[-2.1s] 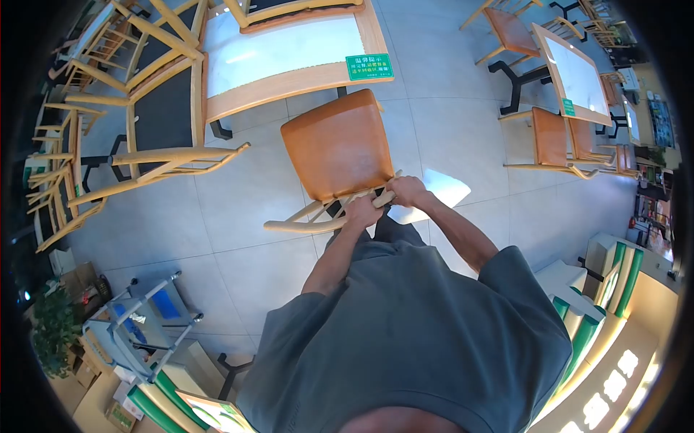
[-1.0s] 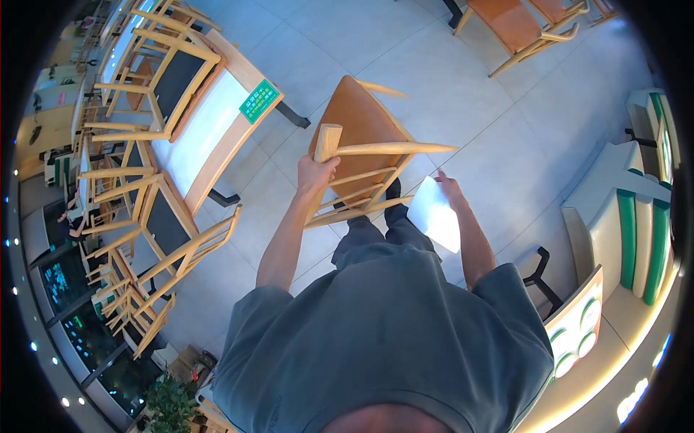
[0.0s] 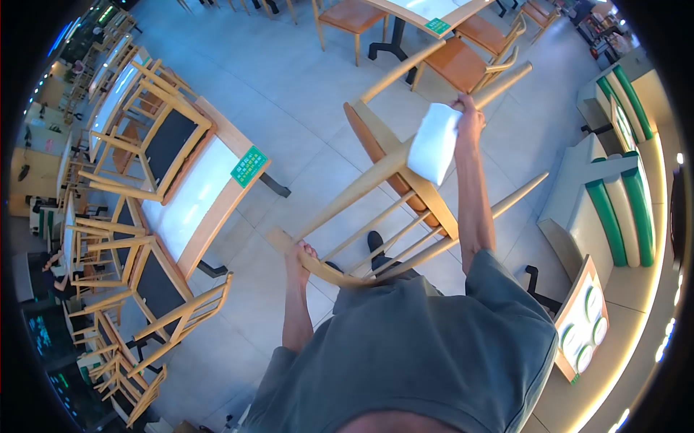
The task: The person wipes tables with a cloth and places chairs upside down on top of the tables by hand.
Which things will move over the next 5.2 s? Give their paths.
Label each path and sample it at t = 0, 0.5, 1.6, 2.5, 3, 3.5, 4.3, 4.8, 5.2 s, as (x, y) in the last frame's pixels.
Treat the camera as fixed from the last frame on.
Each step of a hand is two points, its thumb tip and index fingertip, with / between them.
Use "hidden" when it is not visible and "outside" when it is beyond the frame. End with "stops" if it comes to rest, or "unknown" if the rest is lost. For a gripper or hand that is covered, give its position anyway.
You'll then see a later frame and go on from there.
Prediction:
wooden chair with brown padded seat: (401, 173) (426, 141) (358, 167) (216, 210) (200, 214) (196, 205) (194, 203) (195, 201) (201, 201)
white folded cloth: (434, 143) (418, 194) (476, 170) (295, 230) (260, 225) (246, 211) (241, 207) (243, 208) (261, 220)
left hand: (300, 245)/(303, 242) (484, 136)/(460, 98) (337, 113)/(331, 149) (165, 301)/(174, 314) (159, 301)/(168, 310) (154, 289)/(161, 300) (155, 284)/(161, 294) (162, 284)/(167, 292) (175, 284)/(179, 289)
right hand: (461, 97)/(455, 104) (414, 137)/(415, 137) (480, 112)/(478, 127) (276, 189)/(280, 195) (238, 194)/(242, 198) (226, 183)/(228, 185) (225, 183)/(228, 184) (228, 184)/(232, 187) (244, 191)/(246, 191)

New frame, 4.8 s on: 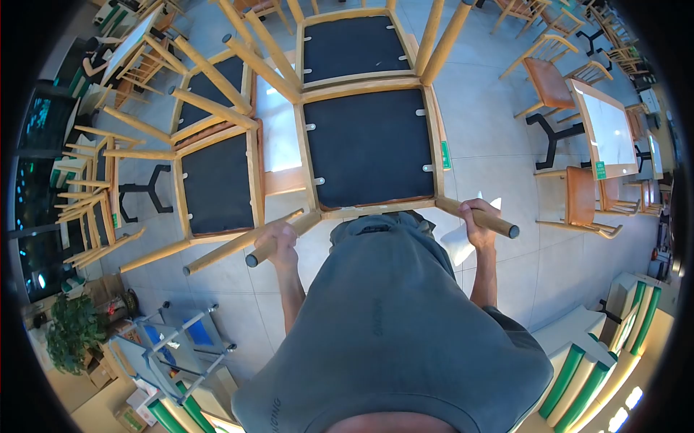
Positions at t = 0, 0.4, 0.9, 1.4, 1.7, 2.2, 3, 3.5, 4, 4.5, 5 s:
white folded cloth: (462, 240) (453, 251) (487, 249) (521, 269) (554, 270) (588, 220) (600, 148) (603, 132) (597, 147) (598, 160) (603, 164)
left hand: (286, 230)/(286, 243) (299, 235)/(301, 245) (295, 229)/(276, 224) (359, 221)/(357, 225) (524, 228)/(518, 216) (585, 209)/(582, 208) (594, 135)/(595, 133) (593, 118)/(595, 116) (592, 132)/(591, 130) (592, 161)/(597, 160) (601, 165)/(605, 164)
right hand: (464, 204)/(463, 207) (458, 212)/(457, 212) (452, 225)/(461, 207) (518, 246)/(524, 233) (567, 237)/(565, 231) (613, 207)/(604, 199) (602, 167)/(604, 165) (609, 149)/(611, 148) (603, 161)/(604, 164) (601, 172)/(606, 172) (601, 168)/(605, 168)

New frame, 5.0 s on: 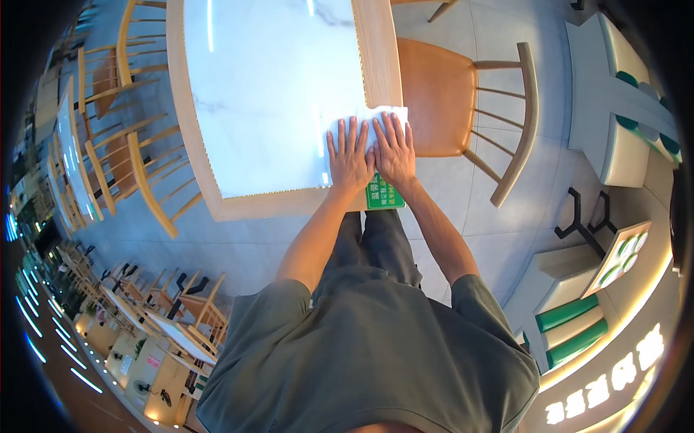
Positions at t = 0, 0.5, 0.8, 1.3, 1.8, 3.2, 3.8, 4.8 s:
white folded cloth: (367, 135) (351, 23) outside hidden hidden (287, 152) (262, 22) hidden
left hand: (370, 151)/(365, 123) (358, 37)/(352, 13) outside outside (348, 18)/outside (289, 163)/(284, 141) (261, 31)/(258, 13) (247, 7)/outside
right hand: (377, 146)/(376, 121) (365, 32)/(362, 9) outside outside (355, 13)/outside (297, 161)/(298, 138) (267, 30)/(270, 11) (252, 5)/outside

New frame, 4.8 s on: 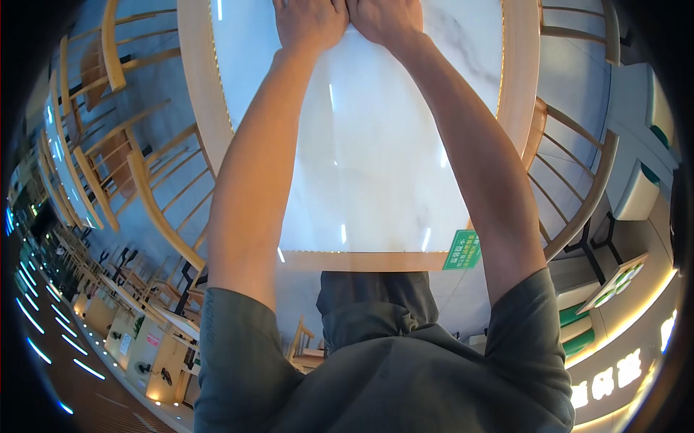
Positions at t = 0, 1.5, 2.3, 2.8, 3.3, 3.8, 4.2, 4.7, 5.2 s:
white folded cloth: hidden (262, 205) (213, 27) (202, 51) (251, 190) (279, 254) (279, 253) (265, 259) (274, 263)
left hand: outside (263, 216)/(254, 195) (199, 11)/outside (194, 47)/(182, 28) (243, 204)/(233, 182) (269, 263)/(259, 242) (271, 259)/(274, 241) (255, 268)/(259, 258) (253, 272)/(244, 254)
right hand: outside (271, 215)/(269, 192) (205, 6)/outside (201, 43)/(204, 12) (248, 203)/(246, 180) (279, 261)/(280, 246) (277, 260)/(277, 248) (294, 272)/(318, 269) (301, 273)/(305, 267)

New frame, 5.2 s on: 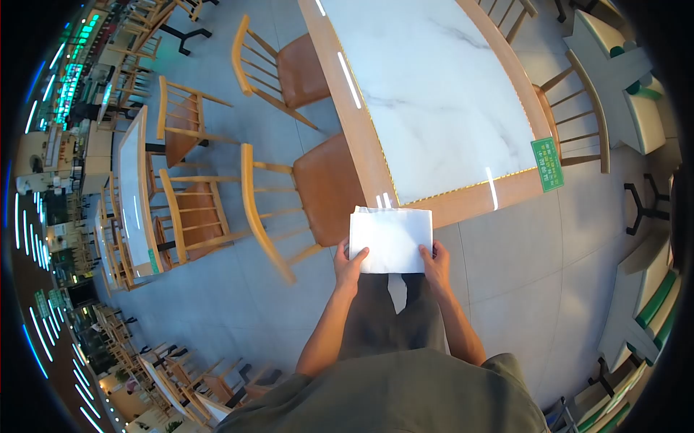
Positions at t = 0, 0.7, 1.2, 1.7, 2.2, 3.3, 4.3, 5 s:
white folded cloth: (390, 239) (403, 204) (368, 168) (357, 145) (361, 144) (409, 113) (346, 42) (423, 46)
left hand: (368, 249)/(355, 237) (376, 211)/(364, 200) (278, 212)/(281, 203) (295, 177)/(304, 166) (346, 137)/(363, 128) (428, 94)/(447, 90) (337, 35)/(354, 32) (418, 33)/(437, 40)
right hand: (420, 246)/(422, 246) (426, 224)/(445, 211) (364, 163)/(386, 151) (348, 140)/(369, 129) (356, 133)/(377, 125) (436, 99)/(459, 105) (346, 38)/(364, 37) (426, 40)/(443, 50)

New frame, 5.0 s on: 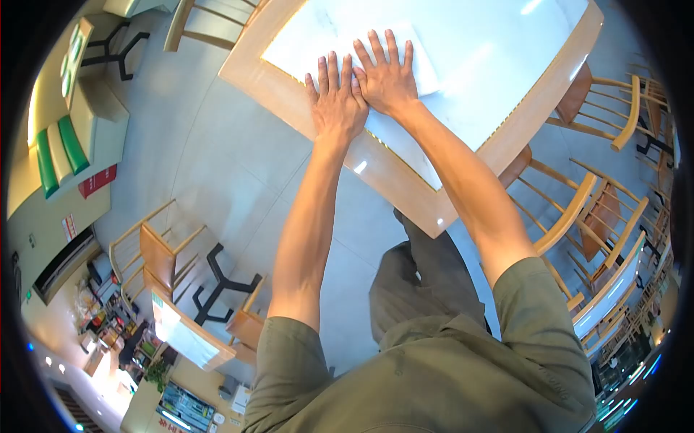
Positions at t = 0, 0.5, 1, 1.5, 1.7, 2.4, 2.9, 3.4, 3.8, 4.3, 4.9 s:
white folded cloth: (371, 67) (361, 82) (351, 122) (423, 18) outside outside outside (279, 46) (256, 85) (254, 77) (239, 64)
left hand: (357, 81)/(346, 56) (340, 93)/(340, 66) (325, 128)/(339, 102) (396, 12)/outside outside outside outside (254, 52)/(269, 33) (236, 96)/(247, 75) (238, 67)/(241, 54) (222, 53)/(225, 50)
right hand: (356, 70)/(357, 43) (348, 81)/(360, 56) unknown

